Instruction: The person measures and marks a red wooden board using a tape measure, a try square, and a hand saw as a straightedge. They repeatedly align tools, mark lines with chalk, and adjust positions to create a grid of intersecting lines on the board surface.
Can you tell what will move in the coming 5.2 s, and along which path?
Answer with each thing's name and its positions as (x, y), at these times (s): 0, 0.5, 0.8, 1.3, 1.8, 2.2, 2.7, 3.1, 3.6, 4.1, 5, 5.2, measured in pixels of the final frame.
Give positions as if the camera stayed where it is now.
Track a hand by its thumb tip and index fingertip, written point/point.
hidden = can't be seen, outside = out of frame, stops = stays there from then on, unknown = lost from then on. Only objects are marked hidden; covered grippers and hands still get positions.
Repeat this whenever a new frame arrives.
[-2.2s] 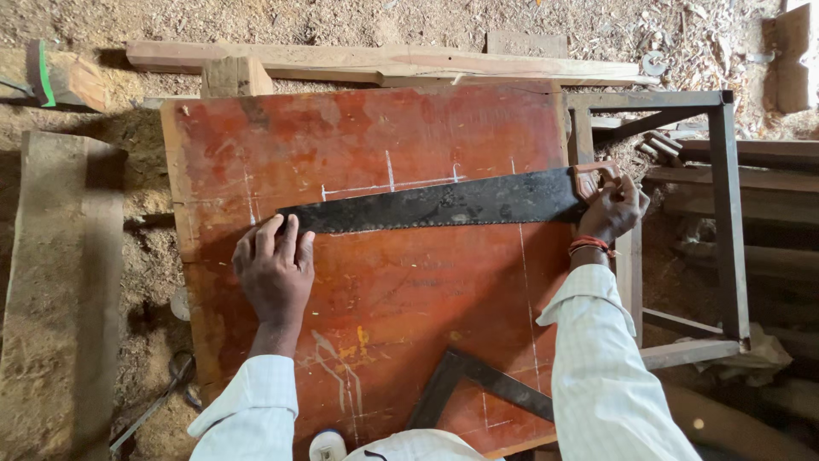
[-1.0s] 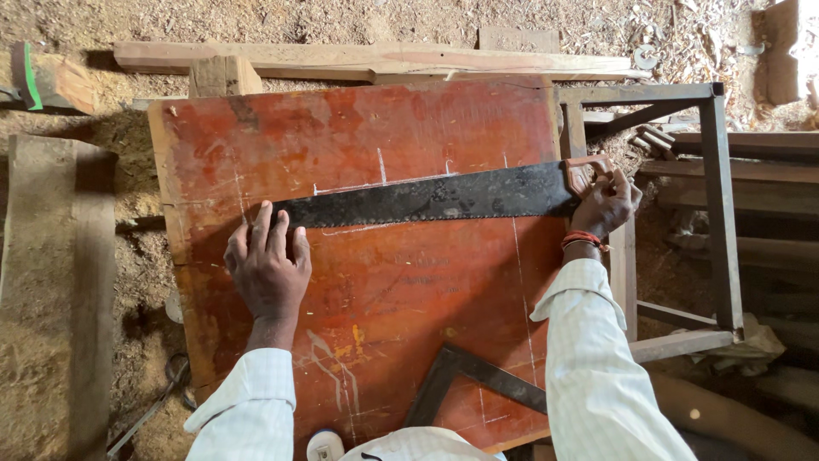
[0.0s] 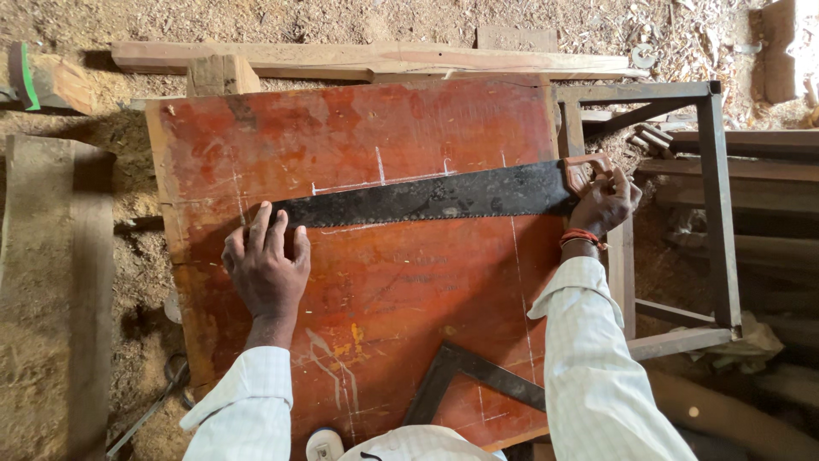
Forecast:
hand saw with wooden handle: (448, 196) (449, 195) (449, 196) (445, 196) (442, 196) (447, 194) (426, 194) (390, 207) (383, 209) (384, 204) (367, 202) (364, 208)
white chalk piece: hidden hidden hidden (450, 163) (446, 171) (503, 165) (514, 171) (522, 175) (532, 180) (534, 179) (298, 191) (296, 191)
left hand: (298, 229)/(281, 216) (297, 228)/(280, 216) (299, 228)/(281, 215) (300, 225)/(284, 214) (299, 226)/(281, 214) (300, 226)/(283, 214) (286, 228)/(267, 215) (236, 240)/(193, 225) (233, 238)/(182, 221) (235, 236)/(180, 222) (229, 234)/(175, 222) (228, 236)/(175, 222)
right hand: (602, 179)/(611, 169) (603, 175)/(612, 166) (608, 177)/(618, 167) (462, 168)/(459, 161) (457, 173)/(450, 171) (520, 165)/(506, 163) (588, 163)/(590, 152) (547, 180)/(550, 175) (537, 182)/(540, 179) (536, 181)/(539, 175) (316, 193)/(309, 187) (310, 192)/(301, 189)

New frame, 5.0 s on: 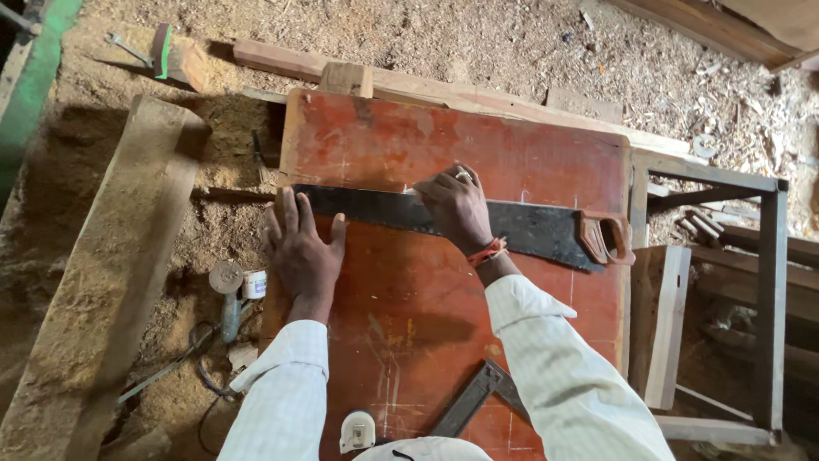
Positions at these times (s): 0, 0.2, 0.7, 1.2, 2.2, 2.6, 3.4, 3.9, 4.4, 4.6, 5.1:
hand saw with wooden handle: (463, 215) (459, 219) (457, 220) (462, 222) (474, 286) (514, 388) (377, 242) (355, 256) (387, 304) stops
black metal try square: (502, 383) (502, 383) (502, 383) (502, 383) (502, 383) (502, 383) (542, 389) (526, 373) (474, 258) (484, 279) (503, 304)
white and blue tape measure: (358, 430) (358, 430) (358, 430) (358, 430) (358, 430) (358, 430) (358, 430) (358, 430) (358, 430) (358, 430) (433, 419)
white chalk piece: (409, 191) (407, 191) (358, 186) (506, 140) (650, 357) (647, 393) outside (563, 358) (501, 261) (505, 282) outside
left hand: (339, 215)/(298, 194) (338, 216)/(298, 194) (337, 216)/(297, 194) (340, 215)/(300, 191) (377, 311)/(357, 272) (453, 357)/(463, 321) (290, 283)/(289, 272) (290, 280)/(288, 273) (339, 343)/(326, 324) (408, 441)/(406, 400) (440, 391)/(446, 398)
right hand: (424, 196)/(421, 189) (418, 194)/(412, 190) (364, 188)/(363, 185) (508, 150)/(508, 136) (623, 356)/(633, 359) outside outside (534, 395)/(550, 375) (468, 268)/(489, 250) (468, 301)/(498, 279) outside

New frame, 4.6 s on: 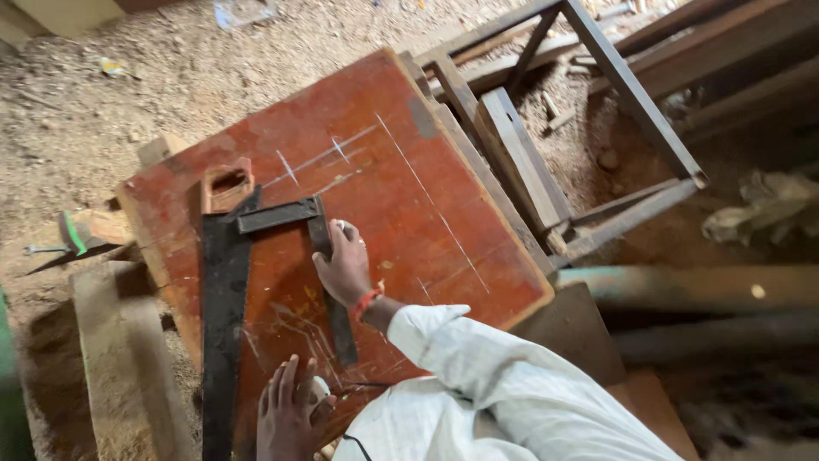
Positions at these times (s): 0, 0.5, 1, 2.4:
white and blue tape measure: (317, 391) (362, 366) (445, 334) (475, 394)
white chalk piece: (340, 225) (368, 354) (449, 313) hidden
left hand: (325, 390)/(305, 359) (350, 340)/(370, 345) (431, 326)/(440, 326) (364, 147)/(351, 145)
right hand: (320, 257)/(332, 226) (372, 405)/(360, 356) (428, 346)/(438, 312) (483, 370)/(484, 380)

